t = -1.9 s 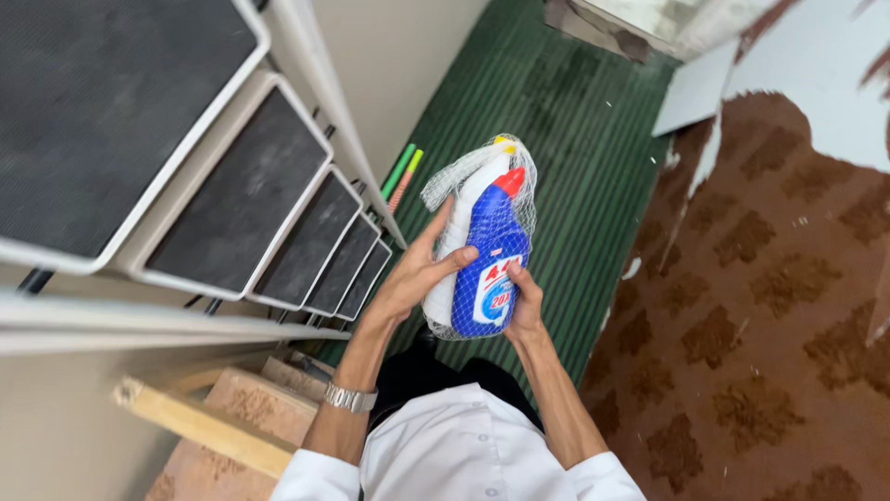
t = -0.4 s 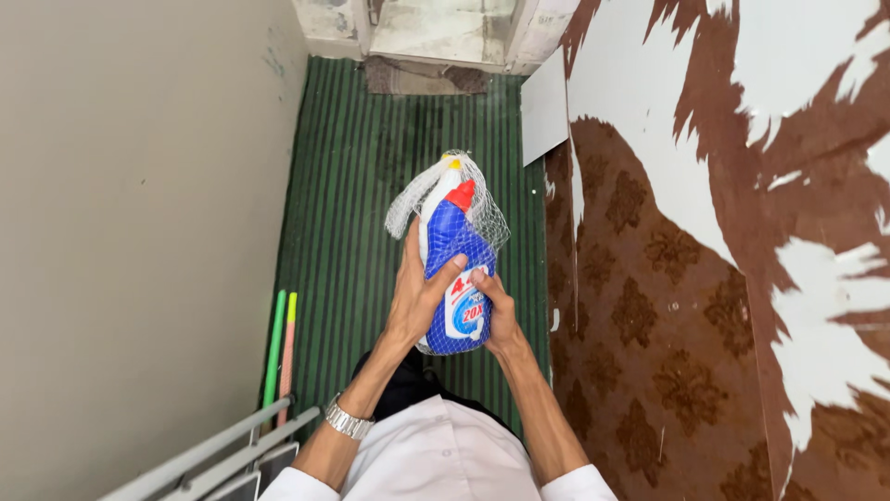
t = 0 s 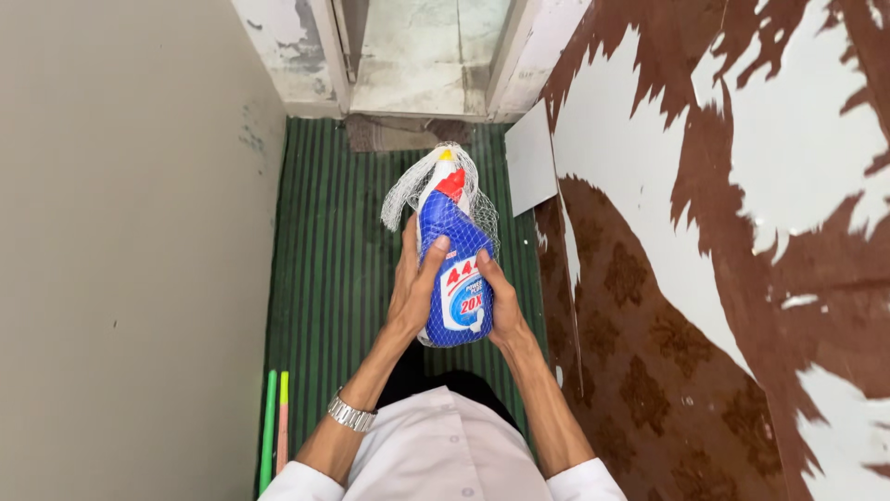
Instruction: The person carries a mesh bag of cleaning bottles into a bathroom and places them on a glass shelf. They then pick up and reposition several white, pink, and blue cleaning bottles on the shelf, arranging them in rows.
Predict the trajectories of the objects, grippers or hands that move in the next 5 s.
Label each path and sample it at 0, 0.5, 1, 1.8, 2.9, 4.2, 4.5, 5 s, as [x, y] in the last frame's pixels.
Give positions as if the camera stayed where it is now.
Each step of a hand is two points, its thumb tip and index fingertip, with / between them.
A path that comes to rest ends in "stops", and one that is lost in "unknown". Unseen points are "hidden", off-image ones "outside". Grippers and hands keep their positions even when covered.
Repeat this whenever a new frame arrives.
mesh bag with blue and white cleaner bottles: [453, 250] [457, 238] [446, 195] [453, 165] [471, 103] outside outside outside
left hand: [442, 236]/[420, 206] [442, 218]/[432, 196] [433, 165]/[415, 157] [440, 129]/[435, 113] [458, 55]/[463, 53] outside outside outside
right hand: [484, 251]/[451, 249] [509, 233]/[460, 237] [478, 191]/[445, 195] [485, 159]/[454, 163] [510, 96]/[472, 104] outside/[440, 2] outside outside

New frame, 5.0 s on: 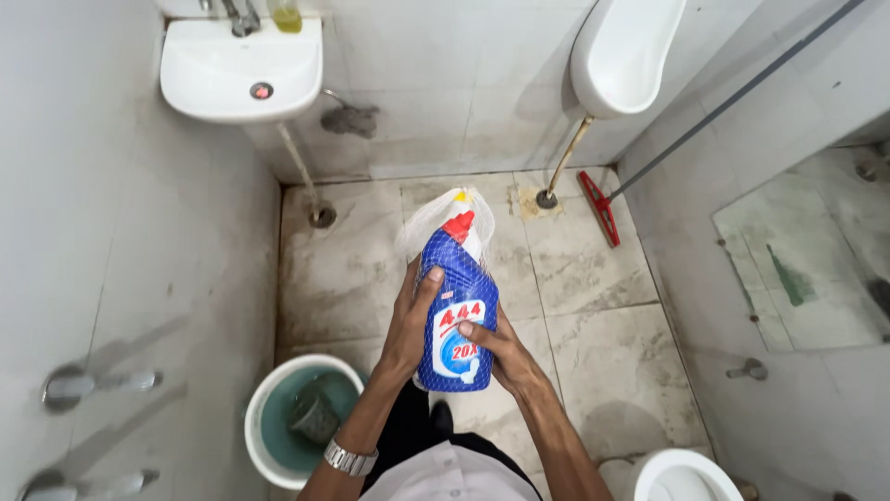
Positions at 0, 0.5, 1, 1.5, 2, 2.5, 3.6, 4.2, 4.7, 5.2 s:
mesh bag with blue and white cleaner bottles: [456, 296] [449, 146] [445, 49] outside outside outside outside stops
left hand: [436, 267]/[444, 242] [439, 107]/[437, 103] [440, 3]/[416, 7] outside outside outside outside outside outside outside
right hand: [462, 326]/[463, 287] [457, 187]/[455, 167] [459, 107]/[446, 102] outside outside outside outside outside outside outside

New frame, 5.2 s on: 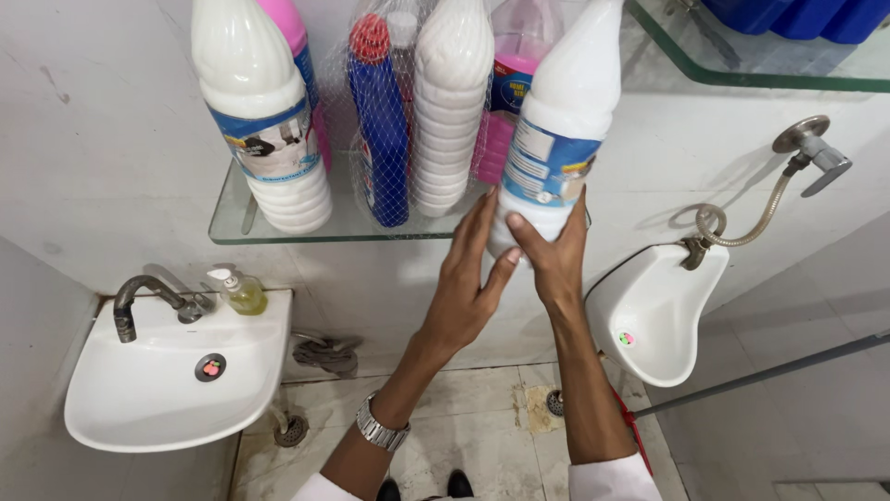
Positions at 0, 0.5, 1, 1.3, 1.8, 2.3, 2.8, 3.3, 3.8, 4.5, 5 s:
white floor cleaner bottle with blue label: [556, 136] [550, 181] [564, 182] [566, 204] [579, 197] [529, 205] [558, 205] outside outside outside outside
left hand: [516, 252]/[491, 193] [561, 310]/[487, 219] [550, 297]/[492, 203] [513, 308]/[508, 221] [544, 289]/[513, 210] [502, 276]/[498, 211] [516, 267]/[520, 205] [625, 93]/outside outside outside outside
right hand: [513, 215]/[544, 176] [582, 252]/[548, 211] [576, 247]/[568, 197] [581, 265]/[531, 215] [571, 244]/[562, 207] [541, 275]/[558, 209] [528, 294]/[589, 214] [654, 117]/[698, 35] unknown

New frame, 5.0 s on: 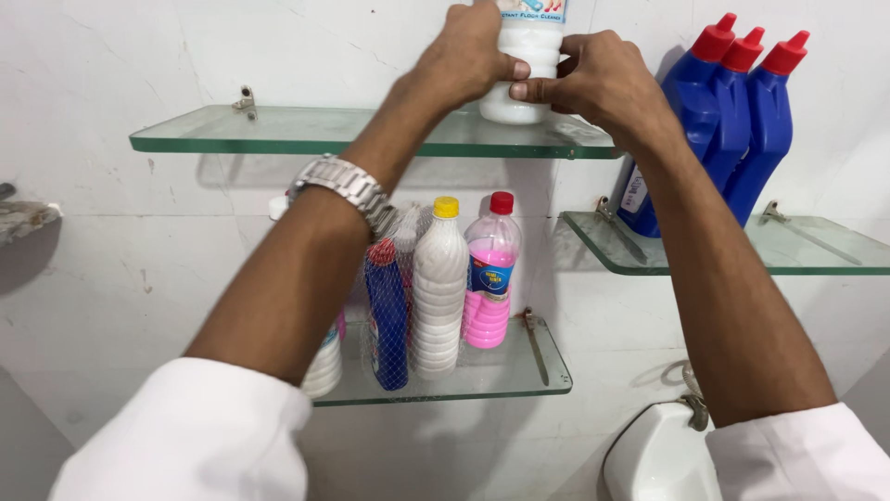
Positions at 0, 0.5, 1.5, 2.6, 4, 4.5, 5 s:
white floor cleaner bottle with blue label: [528, 25] [530, 28] hidden hidden hidden hidden outside
white floor cleaner bottle with blue label: [321, 355] [321, 355] [321, 355] [313, 313] [364, 351] [360, 308] [152, 79]
left hand: [526, 68]/[498, 32] [524, 48]/[500, 61] [470, 229]/[476, 195] [367, 371]/[293, 330] [409, 454]/[306, 368] [399, 456]/[316, 352] [312, 276]/[156, 104]
right hand: [516, 98]/[552, 79] [510, 102]/[560, 82] [538, 211]/[554, 149] [317, 374]/[362, 314] [371, 439]/[403, 356] [376, 410]/[409, 311] [260, 171]/[310, 64]

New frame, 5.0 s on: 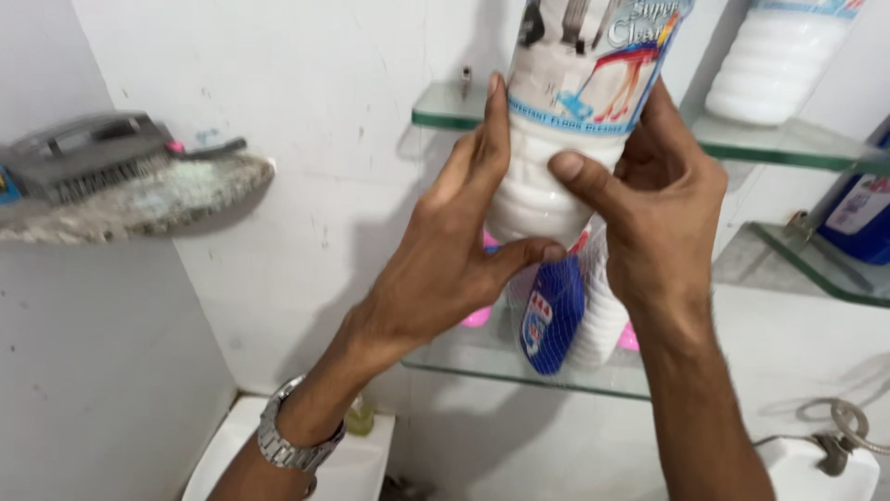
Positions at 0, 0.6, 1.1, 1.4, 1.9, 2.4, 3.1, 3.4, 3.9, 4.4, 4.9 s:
mesh bag with blue and white cleaner bottles: [573, 309] [573, 309] [573, 309] [573, 309] [573, 309] [573, 309] [573, 309] [573, 309] [597, 272] [595, 277] [607, 288]
white floor cleaner bottle with blue label: [587, 63] outside outside outside outside outside [533, 9] stops
left hand: [579, 261]/[496, 80] [547, 124]/outside [527, 134]/[519, 65] [514, 124]/[503, 89] [510, 105]/[492, 78] [509, 101]/[476, 74] [484, 270]/[492, 196] [524, 332]/[508, 282] [571, 362]/[532, 295] [575, 369]/[534, 292] [584, 401]/[544, 304]
right hand: [554, 153]/[609, 50] [534, 42]/outside [529, 126]/[567, 81] [525, 120]/[564, 102] [515, 111]/[548, 101] [521, 102]/[596, 62] [537, 248]/[554, 182] [563, 348]/[608, 310] [552, 379]/[578, 337] [573, 347]/[634, 311] [569, 356]/[614, 316]

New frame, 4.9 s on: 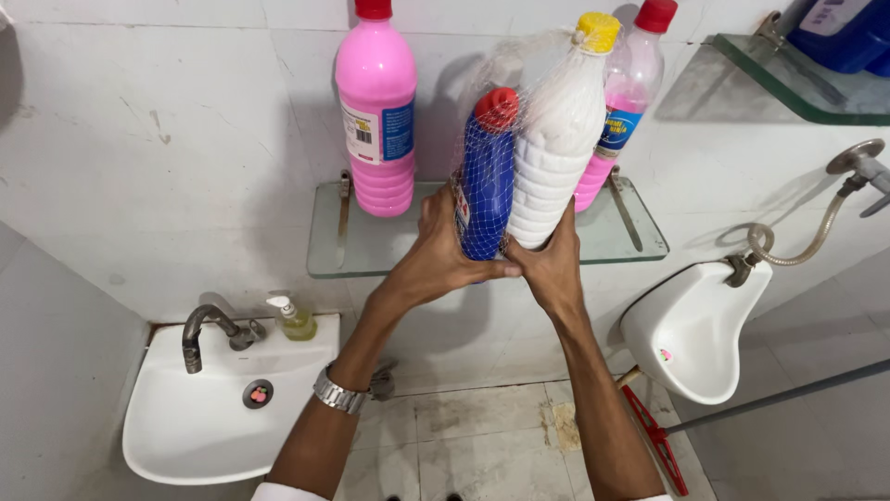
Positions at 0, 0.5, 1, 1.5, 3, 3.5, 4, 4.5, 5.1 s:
mesh bag with blue and white cleaner bottles: [526, 153] [571, 174] outside hidden outside outside outside outside outside
left hand: [515, 278]/[467, 175] [545, 282]/[466, 166] [629, 162]/outside unknown
right hand: [498, 231]/[546, 177] [511, 264]/[562, 209] [580, 131]/[691, 41] outside outside outside outside outside outside

